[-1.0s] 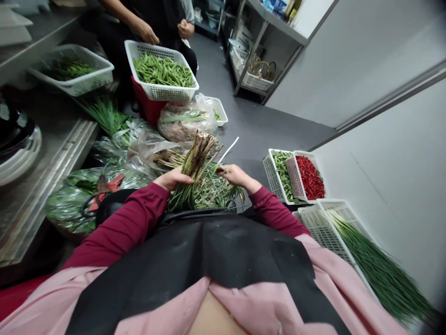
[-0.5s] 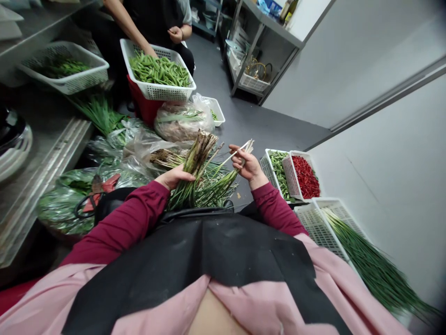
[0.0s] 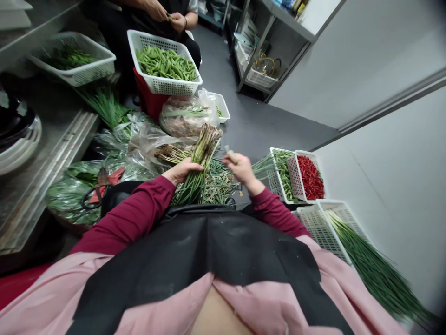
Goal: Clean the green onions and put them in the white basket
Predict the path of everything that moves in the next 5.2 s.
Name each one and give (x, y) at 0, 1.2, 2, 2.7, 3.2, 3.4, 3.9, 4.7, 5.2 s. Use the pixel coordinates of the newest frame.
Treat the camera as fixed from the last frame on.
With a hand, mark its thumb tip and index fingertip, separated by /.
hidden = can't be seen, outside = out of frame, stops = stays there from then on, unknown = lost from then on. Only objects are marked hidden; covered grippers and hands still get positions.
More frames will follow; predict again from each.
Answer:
bunch of peeled green onions: (244, 168) (228, 175) (233, 169) (238, 164) (223, 174) (225, 175) (225, 176) (226, 177) (238, 169)
right hand: (226, 159)/(229, 161) (218, 166)/(217, 166) unknown

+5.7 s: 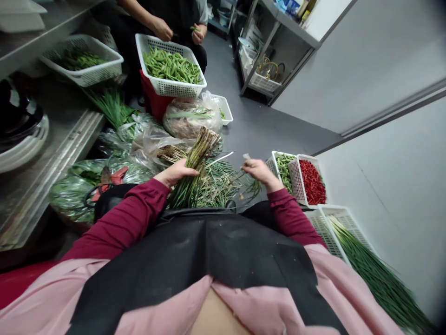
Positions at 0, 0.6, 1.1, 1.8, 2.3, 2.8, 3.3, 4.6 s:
bunch of unpeeled green onions: (193, 164) (198, 164) (200, 164) (198, 167) (200, 167) (200, 167) (202, 169) (196, 164)
bunch of peeled green onions: (254, 176) (237, 168) (221, 178) (249, 171) (229, 177) (232, 177) (236, 176) (236, 180)
left hand: (200, 175)/(201, 168) (204, 173)/(206, 169) (206, 174)/(209, 168) (207, 177)/(205, 173) (209, 178)/(208, 173) (207, 180)/(206, 175) (208, 181)/(208, 175) (205, 175)/(203, 170)
right hand: (244, 166)/(248, 165) (238, 145)/(235, 153) (205, 175)/(210, 176) (243, 154)/(246, 156) (221, 163)/(223, 168) unknown

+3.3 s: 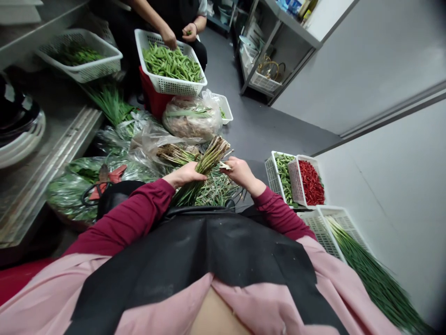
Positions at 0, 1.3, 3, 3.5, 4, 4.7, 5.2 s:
bunch of unpeeled green onions: (202, 167) (196, 163) (210, 171) (197, 169) (193, 162) (197, 159) (193, 150)
bunch of peeled green onions: (236, 175) (236, 179) (223, 181) (217, 177) (215, 178) (211, 180) (218, 180)
left hand: (208, 180)/(208, 174) (204, 174)/(202, 169) (216, 184)/(214, 177) (204, 179)/(202, 177) (201, 171)/(201, 170) (204, 167)/(205, 167) (202, 159)/(199, 156)
right hand: (220, 169)/(224, 172) (222, 173)/(225, 170) (221, 160)/(214, 162) (221, 161)/(215, 166) unknown

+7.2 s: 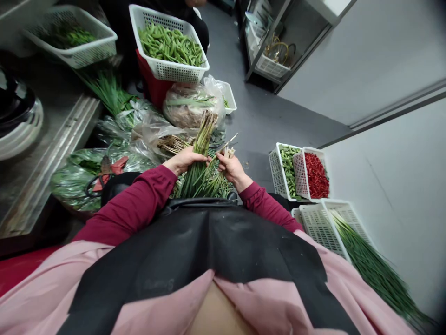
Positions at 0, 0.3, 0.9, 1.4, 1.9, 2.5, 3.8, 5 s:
bunch of unpeeled green onions: (199, 150) (202, 152) (205, 155) (201, 159) (201, 158) (203, 157) (203, 157) (196, 157)
bunch of peeled green onions: (227, 167) (227, 166) (232, 167) (267, 163) (232, 163) (224, 173) (227, 174) (266, 169)
left hand: (209, 160)/(211, 156) (212, 163)/(215, 157) (212, 167)/(212, 161) (204, 174)/(203, 167) (208, 171)/(210, 165) (207, 170)/(214, 164) (209, 170)/(211, 164) (200, 171)/(199, 166)
right hand: (216, 153)/(220, 154) (217, 154)/(217, 153) (220, 155)/(225, 156) (262, 146)/(266, 145) (225, 148)/(226, 151) (209, 162)/(213, 163) (217, 165)/(223, 167) (260, 150)/(258, 150)

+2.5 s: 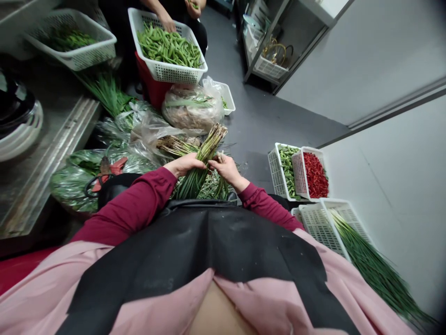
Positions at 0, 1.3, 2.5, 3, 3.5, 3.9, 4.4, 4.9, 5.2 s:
bunch of unpeeled green onions: (202, 156) (202, 157) (195, 157) (203, 159) (202, 157) (203, 156) (203, 156) (197, 155) (184, 152)
bunch of peeled green onions: (223, 172) (226, 173) (265, 167) (230, 168) (229, 171) (224, 172) (225, 174) (253, 171) (255, 175)
left hand: (206, 169)/(213, 163) (208, 169)/(210, 163) (199, 170)/(198, 165) (206, 172)/(207, 167) (208, 169)/(209, 167) (209, 170)/(211, 165) (210, 169)/(208, 165) (202, 169)/(202, 165) (191, 162)/(190, 159)
right hand: (208, 161)/(212, 163) (216, 164)/(222, 167) (259, 149)/(257, 149) (222, 156)/(222, 156) (225, 154)/(225, 161) (214, 160)/(216, 159) (213, 165)/(217, 168) (254, 151)/(258, 153) (251, 156)/(254, 158)

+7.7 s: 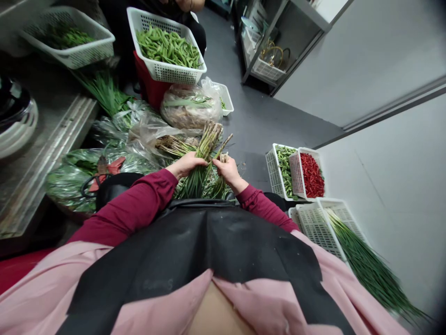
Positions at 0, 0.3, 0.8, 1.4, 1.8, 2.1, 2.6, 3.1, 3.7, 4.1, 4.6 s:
bunch of peeled green onions: (223, 171) (230, 172) (225, 172) (227, 175) (225, 175) (227, 173) (263, 161) (221, 173) (251, 170) (244, 173) (251, 165)
left hand: (207, 164)/(208, 160) (206, 160)/(204, 157) (212, 171)/(213, 165) (207, 171)/(210, 165) (207, 171)/(212, 166) (208, 172)/(210, 170) (205, 169)/(201, 168) (210, 170)/(208, 165) (201, 168)/(200, 164) (203, 170)/(201, 165) (206, 171)/(204, 168)
right hand: (211, 159)/(216, 161) (221, 158)/(225, 159) (213, 162)/(217, 164) (218, 164)/(222, 168) (213, 167)/(215, 167) (222, 161)/(224, 161) (253, 150)/(256, 153) (209, 162)/(212, 164) (259, 146)/(260, 150) (234, 151)/(236, 151) (250, 146)/(249, 148)

